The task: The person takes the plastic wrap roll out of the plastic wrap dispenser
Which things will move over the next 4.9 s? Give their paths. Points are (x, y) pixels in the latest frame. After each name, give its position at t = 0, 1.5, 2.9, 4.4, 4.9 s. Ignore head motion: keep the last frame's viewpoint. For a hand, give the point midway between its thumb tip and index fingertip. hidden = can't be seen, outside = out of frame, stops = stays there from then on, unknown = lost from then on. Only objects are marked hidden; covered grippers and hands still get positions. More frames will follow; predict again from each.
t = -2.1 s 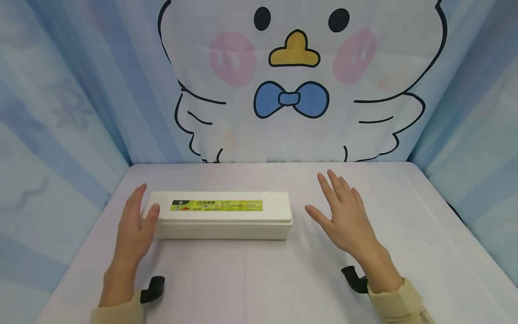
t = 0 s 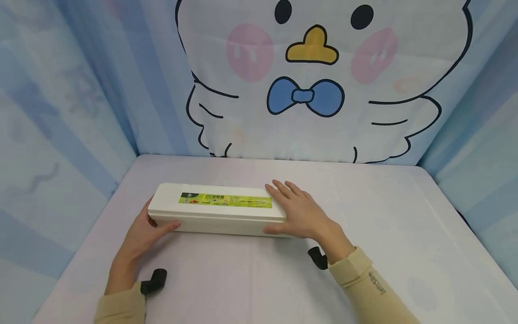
white dispenser lid with green label: (225, 202) (234, 187) (286, 175) (322, 185) (333, 189)
left hand: (173, 206) (174, 204) (181, 199) (181, 200) unknown
right hand: (267, 205) (278, 196) (329, 193) (363, 205) (370, 209)

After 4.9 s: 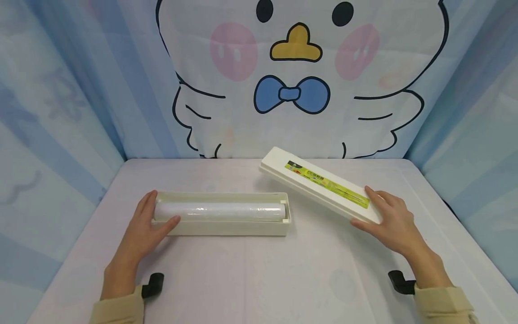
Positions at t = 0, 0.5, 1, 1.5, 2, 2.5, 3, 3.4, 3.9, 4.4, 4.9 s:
white dispenser lid with green label: (322, 185) (331, 191) (339, 195) (346, 199) (352, 202) (353, 203) (351, 209) (348, 213) stops
right hand: (359, 203) (365, 208) (371, 211) (374, 216) (380, 219) (380, 222) (375, 231) (369, 237) (365, 240) (364, 240) (365, 223)

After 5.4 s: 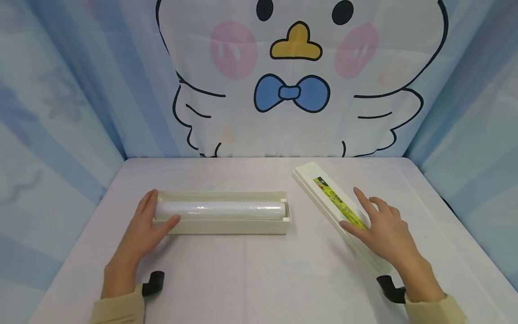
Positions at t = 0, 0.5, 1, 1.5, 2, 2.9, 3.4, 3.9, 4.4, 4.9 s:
right hand: (348, 205) (325, 197) (306, 192) (286, 190) (268, 197) (260, 209) (261, 210) (261, 204) (260, 203) (254, 201)

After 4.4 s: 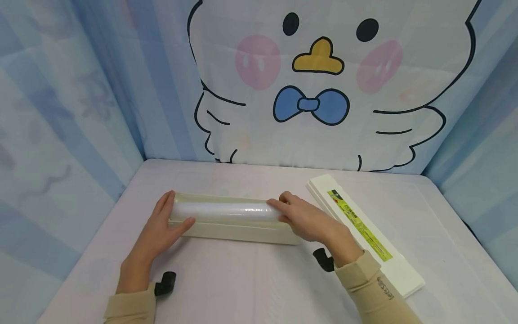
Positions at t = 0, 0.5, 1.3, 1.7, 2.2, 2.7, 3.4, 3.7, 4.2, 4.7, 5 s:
plastic wrap roll: (236, 212) (237, 214) (237, 212) (239, 209) (243, 207) (250, 204) (262, 197) (270, 194) (285, 188) (303, 187) (312, 187)
right hand: (274, 211) (269, 209) (265, 213) (272, 212) (277, 211) (284, 210) (295, 206) (299, 203) (315, 201) (333, 202) (340, 204)

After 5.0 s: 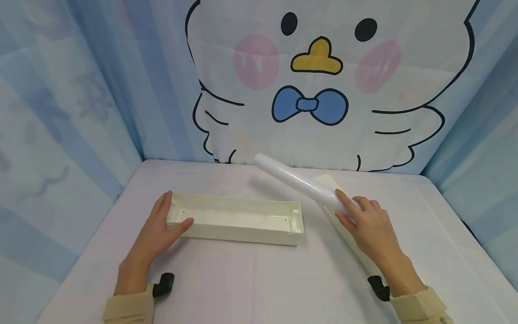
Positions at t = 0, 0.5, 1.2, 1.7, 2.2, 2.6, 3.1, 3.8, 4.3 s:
plastic wrap roll: (311, 187) (321, 193) (329, 202) (335, 209) (337, 212) (333, 217) (329, 225) (326, 230) (325, 231)
right hand: (338, 205) (348, 209) (356, 219) (360, 225) (363, 230) (359, 239) (352, 249) (342, 257) (341, 259)

